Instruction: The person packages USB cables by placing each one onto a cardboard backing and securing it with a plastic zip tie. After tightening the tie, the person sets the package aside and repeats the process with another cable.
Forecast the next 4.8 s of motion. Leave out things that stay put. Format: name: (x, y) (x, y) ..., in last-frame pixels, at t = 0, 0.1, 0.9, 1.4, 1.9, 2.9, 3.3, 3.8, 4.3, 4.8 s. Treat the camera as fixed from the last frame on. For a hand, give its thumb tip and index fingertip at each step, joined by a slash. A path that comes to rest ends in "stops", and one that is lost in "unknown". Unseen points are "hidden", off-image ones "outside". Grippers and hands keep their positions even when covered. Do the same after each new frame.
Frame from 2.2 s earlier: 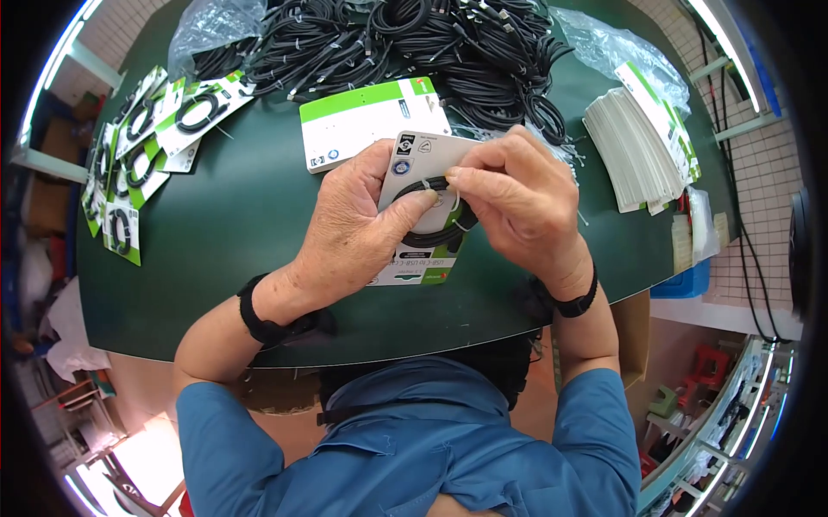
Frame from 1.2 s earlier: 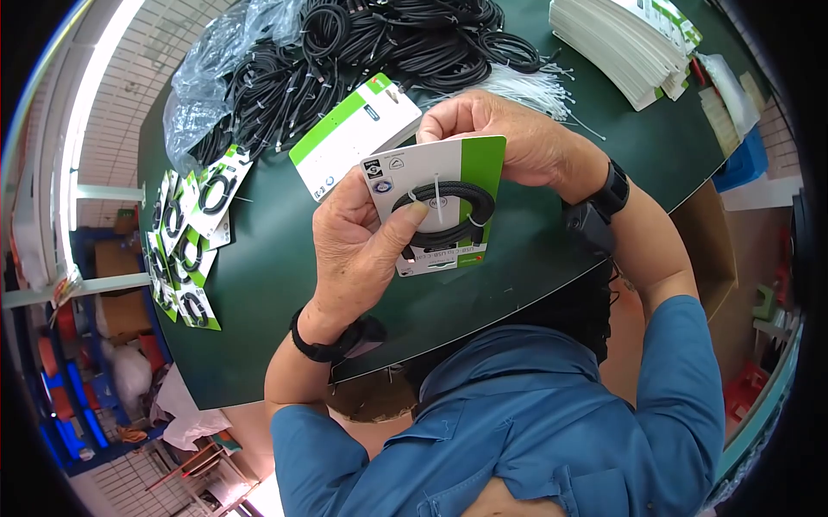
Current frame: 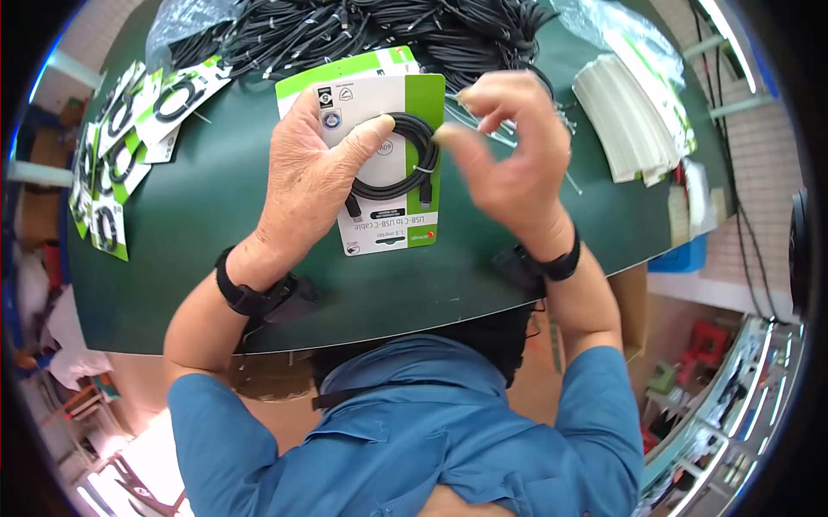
green and white backing card: (386, 165) (383, 166) (386, 171) (386, 163) (391, 153) (400, 131) (96, 93) hidden hidden hidden
coiled black USB cable: (391, 156) (392, 155) (389, 161) (389, 154) (397, 146) (414, 118) (86, 96) hidden hidden hidden
white zip tie: (388, 118) (387, 117) (389, 122) (391, 116) (387, 104) (401, 77) hidden hidden hidden hidden
coiled black USB cable: hidden hidden hidden hidden hidden hidden hidden hidden (277, 2) (402, 42)
left hand: (386, 121)/(375, 93) (384, 119)/(373, 91) (386, 124)/(379, 101) (388, 120)/(375, 99) (383, 105)/(372, 77) (364, 110)/(380, 100) (89, 102)/(109, 77) (276, 21)/(274, 3) outside (373, 5)/(380, 13)
right hand: (460, 111)/(477, 89) (426, 135)/(426, 106) (423, 134)/(410, 118) (427, 135)/(408, 111) (457, 90)/(448, 68) (484, 88)/(456, 79) (461, 94)/(441, 97) (451, 108)/(435, 114) (445, 116)/(431, 126) (473, 117)/(455, 129)

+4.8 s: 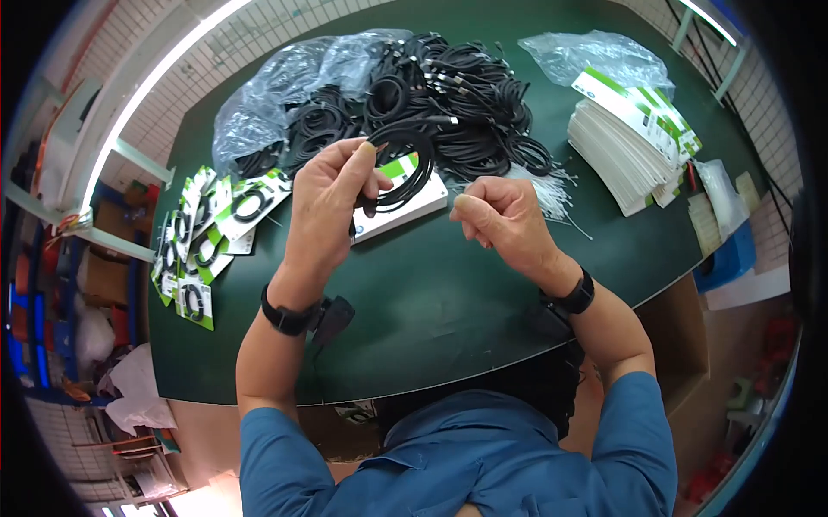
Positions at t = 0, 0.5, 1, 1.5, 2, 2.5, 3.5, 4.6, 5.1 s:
coiled black USB cable: (396, 168) (442, 214) (455, 225) (382, 174) (413, 214) (415, 214) (419, 225) (423, 254) (436, 196)
left hand: (370, 148)/(378, 149) (446, 245)/(449, 208) (452, 268)/(454, 219) (386, 203)/(380, 174) (394, 201)/(416, 202) (387, 191)/(402, 184) (389, 186)/(417, 185) (418, 259)/(427, 219) (434, 243)/(422, 170)
right hand: (456, 208)/(451, 218) (450, 225)/(436, 238) (449, 223)/(442, 235) (439, 259)/(443, 277) (427, 232)/(401, 247) (445, 200)/(422, 198) (442, 198)/(420, 224) (429, 248)/(453, 267) (457, 179)/(460, 218)

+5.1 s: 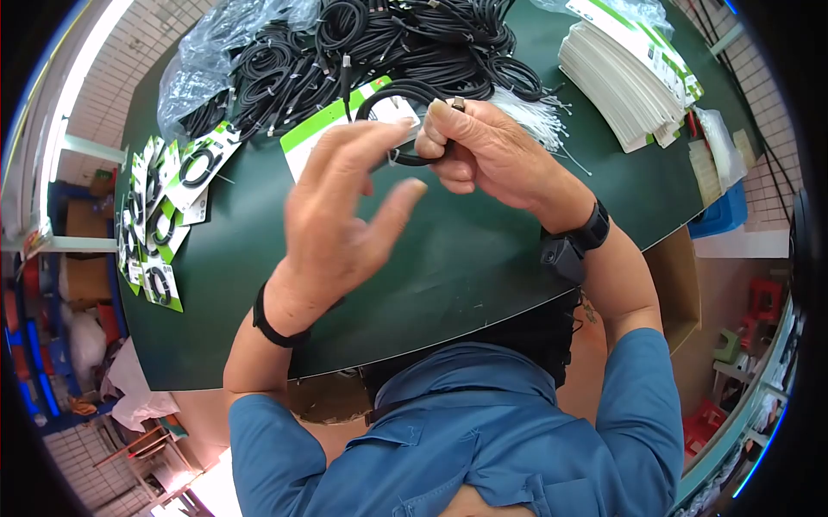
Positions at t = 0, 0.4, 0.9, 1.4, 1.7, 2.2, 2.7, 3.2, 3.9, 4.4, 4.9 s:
coiled black USB cable: (404, 123) (384, 141) (388, 145) (377, 150) (400, 157) (390, 144) (407, 97) (414, 89) (442, 57) (388, 119) (393, 119)
green and white backing card: (344, 127) (344, 127) (344, 127) (344, 127) (344, 127) (344, 127) (344, 127) (355, 126) (404, 164) (383, 177) (381, 182)
left hand: (405, 183)/(381, 88) (435, 197)/(427, 109) (420, 187)/(415, 157) (412, 196)/(414, 183) (408, 201)/(418, 194) (395, 190)/(405, 177) (342, 153)/(332, 105) (347, 177)/(319, 104) (341, 180)/(358, 162) (363, 186)/(362, 172) (361, 159)/(417, 214)
right hand: (431, 100)/(437, 149) (402, 133)/(404, 159) (415, 133)/(404, 112) (417, 192)/(394, 157) (428, 201)/(415, 174) (424, 180)/(416, 155) (433, 145)/(434, 122) (436, 136)/(436, 112) (465, 101)/(470, 81) (402, 156)/(404, 136) (403, 158)/(410, 138)

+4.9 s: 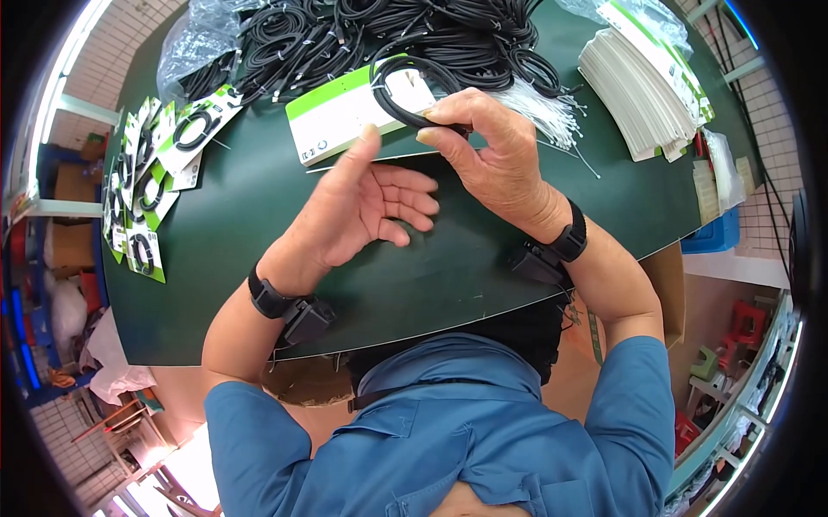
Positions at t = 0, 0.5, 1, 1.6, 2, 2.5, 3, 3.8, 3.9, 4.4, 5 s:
coiled black USB cable: (418, 93) (411, 134) (409, 136) (389, 149) (385, 151) (374, 135) (329, 112) (343, 118) (346, 121) (421, 226) hidden
green and white backing card: (395, 158) (418, 180) (399, 157) (391, 163) (385, 171) (378, 151) (344, 124) (362, 126) (364, 128) (411, 198) (448, 258)
white zip tie: hidden hidden hidden hidden hidden hidden hidden (494, 110) (496, 106) (513, 80) (489, 107)
left hand: (377, 131)/(428, 195) (396, 188)/(445, 197) (403, 178)/(431, 165) (389, 142)/(404, 152) (381, 148)/(397, 157) (371, 136)/(382, 138) (325, 119)/(327, 114) (339, 126)/(336, 113) (342, 127)/(338, 114) (392, 210)/(401, 180) (413, 247)/(448, 220)
right hand: (423, 135)/(434, 114) (444, 176)/(445, 154) (433, 180)/(438, 162) (411, 194)/(404, 172) (413, 195)/(396, 172) (428, 162)/(417, 143) (491, 128)/(499, 122) (502, 113)/(503, 107) (506, 107)/(506, 101) (509, 69)/(509, 68) (481, 112)/(465, 94)

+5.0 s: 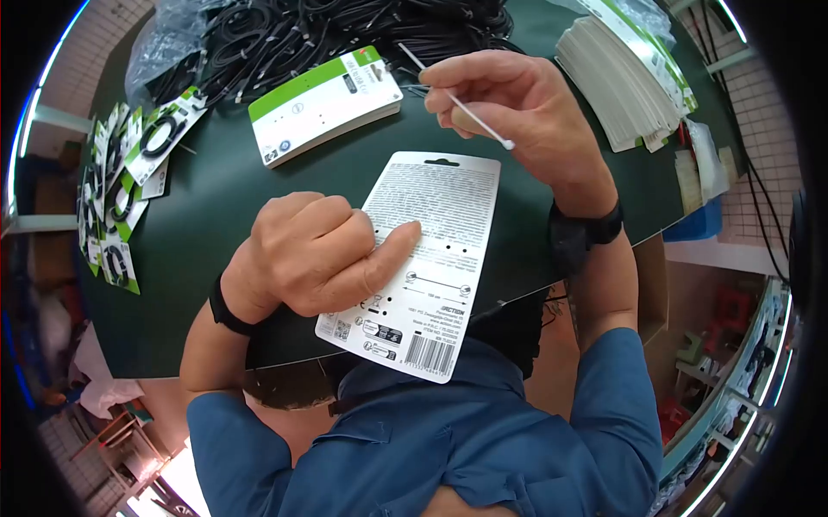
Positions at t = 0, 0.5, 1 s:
green and white backing card: (414, 264) (413, 283) (409, 284)
white zip tie: (455, 100) (459, 175) (449, 194)
left hand: (377, 252)/(411, 223) (378, 265)/(416, 241) (379, 267)/(410, 242)
right hand: (446, 105)/(428, 86) (417, 202)/(408, 183) (411, 225)/(407, 208)

